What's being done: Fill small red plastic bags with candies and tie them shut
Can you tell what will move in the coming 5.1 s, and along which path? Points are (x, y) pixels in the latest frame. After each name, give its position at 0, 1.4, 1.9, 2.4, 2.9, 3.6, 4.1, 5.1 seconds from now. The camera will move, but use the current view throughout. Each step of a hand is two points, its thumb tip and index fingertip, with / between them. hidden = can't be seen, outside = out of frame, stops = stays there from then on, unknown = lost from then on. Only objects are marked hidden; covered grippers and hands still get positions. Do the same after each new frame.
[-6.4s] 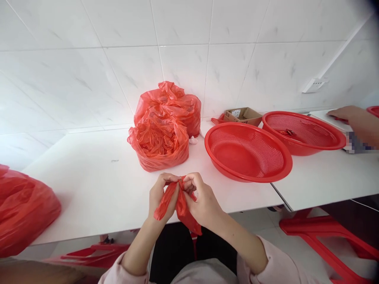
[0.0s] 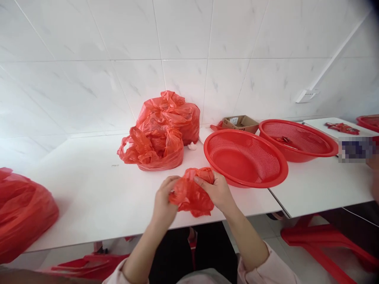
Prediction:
small red plastic bag: (194, 192) (182, 210) (229, 203) (208, 217) (182, 234) (183, 217) (192, 222) (172, 203)
red plastic colander basket: (245, 159) (245, 159) (247, 156) (293, 136) stops
red plastic colander basket: (296, 140) (296, 140) (293, 159) (289, 183) (234, 161) stops
white candy packet with red print: hidden (328, 173) (286, 171) (245, 168) (232, 157) stops
red and orange wrapped candy: hidden hidden hidden hidden (219, 164) (219, 164) (219, 164) (171, 205)
maroon and white wrapped candy: hidden hidden hidden hidden (227, 171) (227, 171) (227, 173) (178, 206)
dark wrapped candy: hidden hidden hidden (270, 190) (243, 173) stops
left hand: (185, 190)/(186, 183) (155, 194)/(157, 195) (217, 169)/(219, 171) unknown
right hand: (196, 178)/(201, 181) (308, 195)/(334, 187) unknown

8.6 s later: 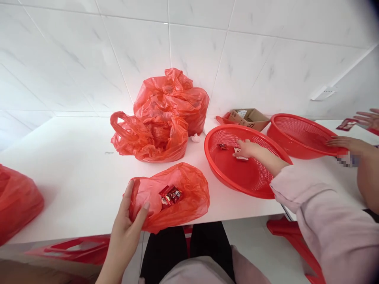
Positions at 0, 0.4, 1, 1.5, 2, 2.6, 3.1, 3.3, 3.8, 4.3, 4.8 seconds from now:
small red plastic bag: (172, 197) (173, 198) (171, 199) (174, 203) (163, 211) (178, 209) (206, 214) (202, 249) (174, 249) (186, 219) (193, 237)
white candy packet with red print: (233, 147) (232, 145) (221, 149) (167, 189) (165, 205) hidden hidden hidden hidden hidden hidden
small dark red wrapped candy: (223, 147) (223, 147) (197, 166) (159, 194) hidden hidden hidden hidden hidden hidden hidden
left hand: (147, 200)/(133, 180) (151, 199)/(136, 179) (147, 202)/(133, 182) (149, 200)/(133, 179) (126, 216)/(131, 198) (96, 197)/(107, 175) (121, 203)/(118, 208) (160, 195)/(176, 170) (178, 173)/(176, 187) (192, 198)/(186, 209) (188, 198)/(189, 215)

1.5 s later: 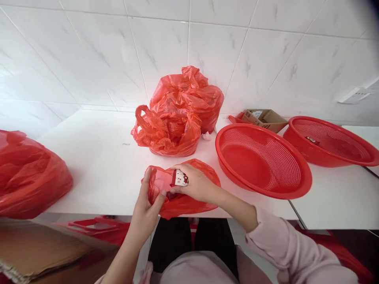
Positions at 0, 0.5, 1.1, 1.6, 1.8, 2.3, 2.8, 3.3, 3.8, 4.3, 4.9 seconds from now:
small red plastic bag: (185, 193) (174, 200) (194, 195) (222, 201) (220, 228) (190, 228) (203, 203) (207, 221) (205, 204) (205, 196) (215, 221)
white candy packet with red print: (181, 178) (177, 194) hidden hidden hidden hidden hidden hidden hidden hidden hidden
left hand: (162, 188)/(149, 168) (142, 199)/(145, 185) (126, 174)/(134, 157) (149, 181)/(143, 187) (187, 174)/(196, 157) (196, 161)/(192, 176) (210, 185)/(202, 195) (206, 184)/(205, 201) (185, 173)/(202, 174) (178, 190)/(188, 181) (193, 170)/(208, 170)
right hand: (172, 190)/(168, 171) (204, 192)/(200, 183) (259, 151)/(249, 150) (284, 125)/(277, 139) (256, 159)/(241, 145) (194, 174)/(189, 158) (212, 185)/(205, 164) (208, 183)/(204, 183) (216, 168)/(207, 165) (227, 149)/(219, 148) (221, 143)/(218, 143)

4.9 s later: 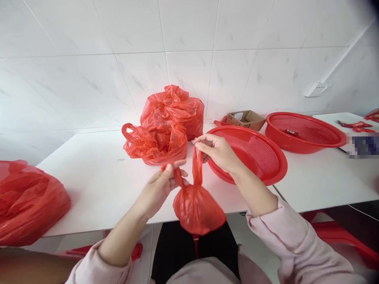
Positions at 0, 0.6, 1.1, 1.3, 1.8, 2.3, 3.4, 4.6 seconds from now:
small red plastic bag: (197, 209) (181, 213) (180, 219) (176, 219) (187, 216) (184, 194) (193, 204) (181, 202)
left hand: (174, 169)/(188, 168) (175, 176)/(178, 164) (187, 187)/(186, 174) (186, 191)/(186, 174) (188, 186)/(190, 192) (172, 174)/(174, 176) (192, 196)/(192, 196) (177, 181)/(180, 181)
right hand: (197, 144)/(195, 145) (202, 196)/(199, 193) (196, 196)/(190, 179) (204, 194)/(200, 194) (193, 169)/(187, 170) (205, 190)/(203, 194) (195, 193)/(191, 184) (199, 198)/(197, 204)

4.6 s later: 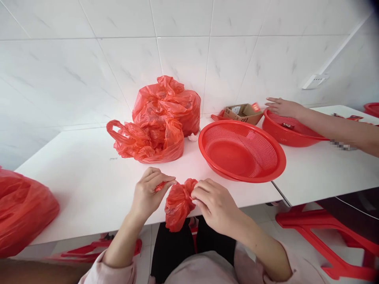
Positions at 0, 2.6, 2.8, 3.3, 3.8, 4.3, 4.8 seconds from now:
small red plastic bag: hidden hidden hidden hidden hidden (133, 160) (197, 225)
right hand: (198, 199)/(196, 205) (184, 207)/(179, 208) (185, 206)/(177, 202) (184, 206)/(178, 204) (152, 179)/(144, 171) (142, 165)/(141, 168) (235, 208)/(236, 228)

